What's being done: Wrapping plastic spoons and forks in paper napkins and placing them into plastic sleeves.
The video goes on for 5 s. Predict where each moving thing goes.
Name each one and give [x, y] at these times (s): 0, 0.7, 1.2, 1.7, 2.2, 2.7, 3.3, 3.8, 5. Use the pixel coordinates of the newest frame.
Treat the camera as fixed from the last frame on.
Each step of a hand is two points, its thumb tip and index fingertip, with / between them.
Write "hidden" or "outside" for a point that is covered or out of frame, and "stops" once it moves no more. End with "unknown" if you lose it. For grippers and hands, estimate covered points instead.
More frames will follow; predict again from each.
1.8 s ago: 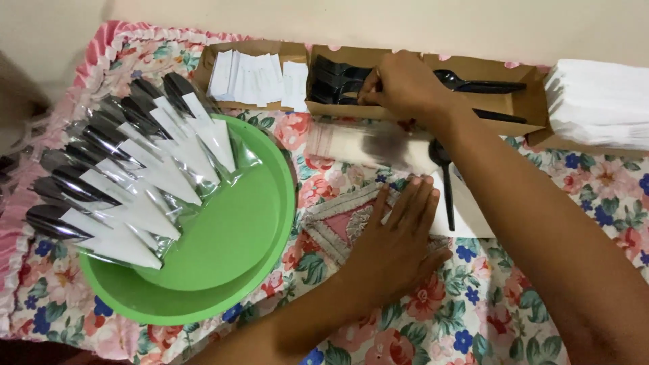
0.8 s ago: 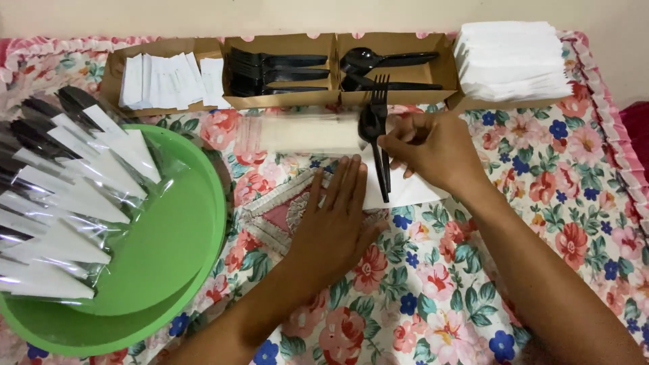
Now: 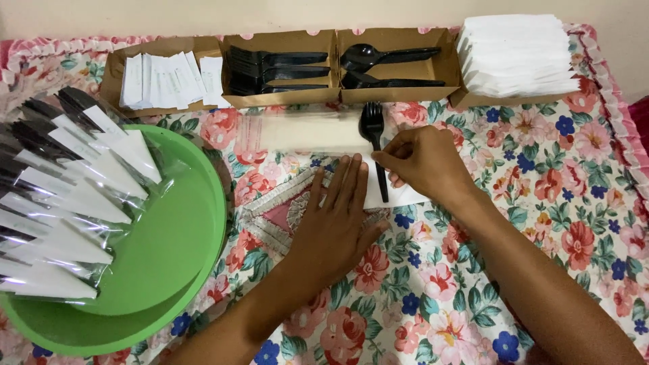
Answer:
white paper napkin: [391, 187] [391, 187] [391, 187] [374, 183] [386, 182] [386, 180] [384, 183] [391, 184] [405, 178]
left hand: [388, 225]/[365, 166] [386, 226]/[370, 170] [385, 214]/[364, 161] [365, 190]/[350, 146] [383, 197]/[380, 153] [378, 200]/[376, 152] [379, 200]/[374, 152] [383, 200]/[379, 151] [397, 204]/[400, 165]
right hand: [372, 155]/[384, 162] [382, 154]/[385, 151] [384, 179]/[374, 166] [388, 172]/[382, 162] [391, 174]/[385, 166] [390, 174]/[382, 166] [396, 175]/[382, 171] [396, 176]/[383, 175] [409, 185]/[424, 166]

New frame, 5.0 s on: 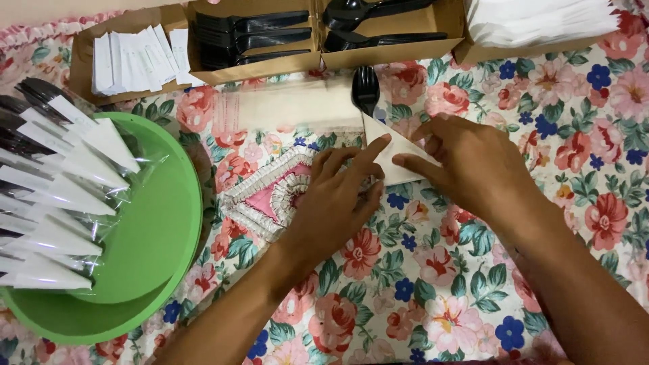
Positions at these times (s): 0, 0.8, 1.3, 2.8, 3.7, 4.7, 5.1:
black plastic fork: [368, 114] [378, 110] [378, 104] hidden hidden hidden hidden
black plastic spoon: [368, 115] [379, 112] [379, 107] [295, 123] [296, 133] stops
white paper napkin: [393, 154] [396, 157] [395, 157] [357, 139] stops
left hand: [383, 184]/[383, 140] [380, 185]/[384, 147] [379, 182]/[382, 147] [335, 152]/[327, 143] [338, 155]/[328, 153] [335, 161]/[326, 149] [343, 161]/[329, 144]
right hand: [399, 161]/[418, 138] [396, 160]/[406, 154] [388, 157]/[398, 156] [382, 146]/[391, 156] [357, 169]/[371, 167] [360, 174]/[373, 160] [356, 164]/[375, 166]

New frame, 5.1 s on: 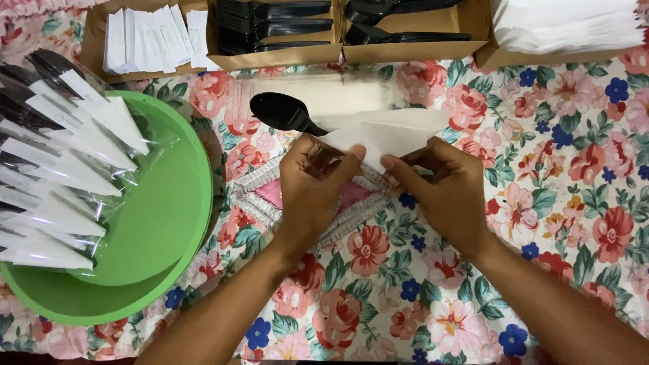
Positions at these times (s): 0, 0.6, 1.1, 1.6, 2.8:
black plastic spoon: [314, 130] [319, 127] [317, 131] [316, 128] [341, 113]
white paper napkin: [381, 135] [384, 136] [383, 137] [356, 159] [366, 148]
left hand: [366, 158]/[350, 139] [367, 151]/[353, 136] [348, 145]/[343, 149] [344, 144]/[341, 154] [361, 158]/[357, 133]
right hand: [376, 162]/[395, 165] [376, 161]/[384, 166] [374, 163]/[398, 165] [367, 182]/[380, 159] [389, 163]/[384, 160]

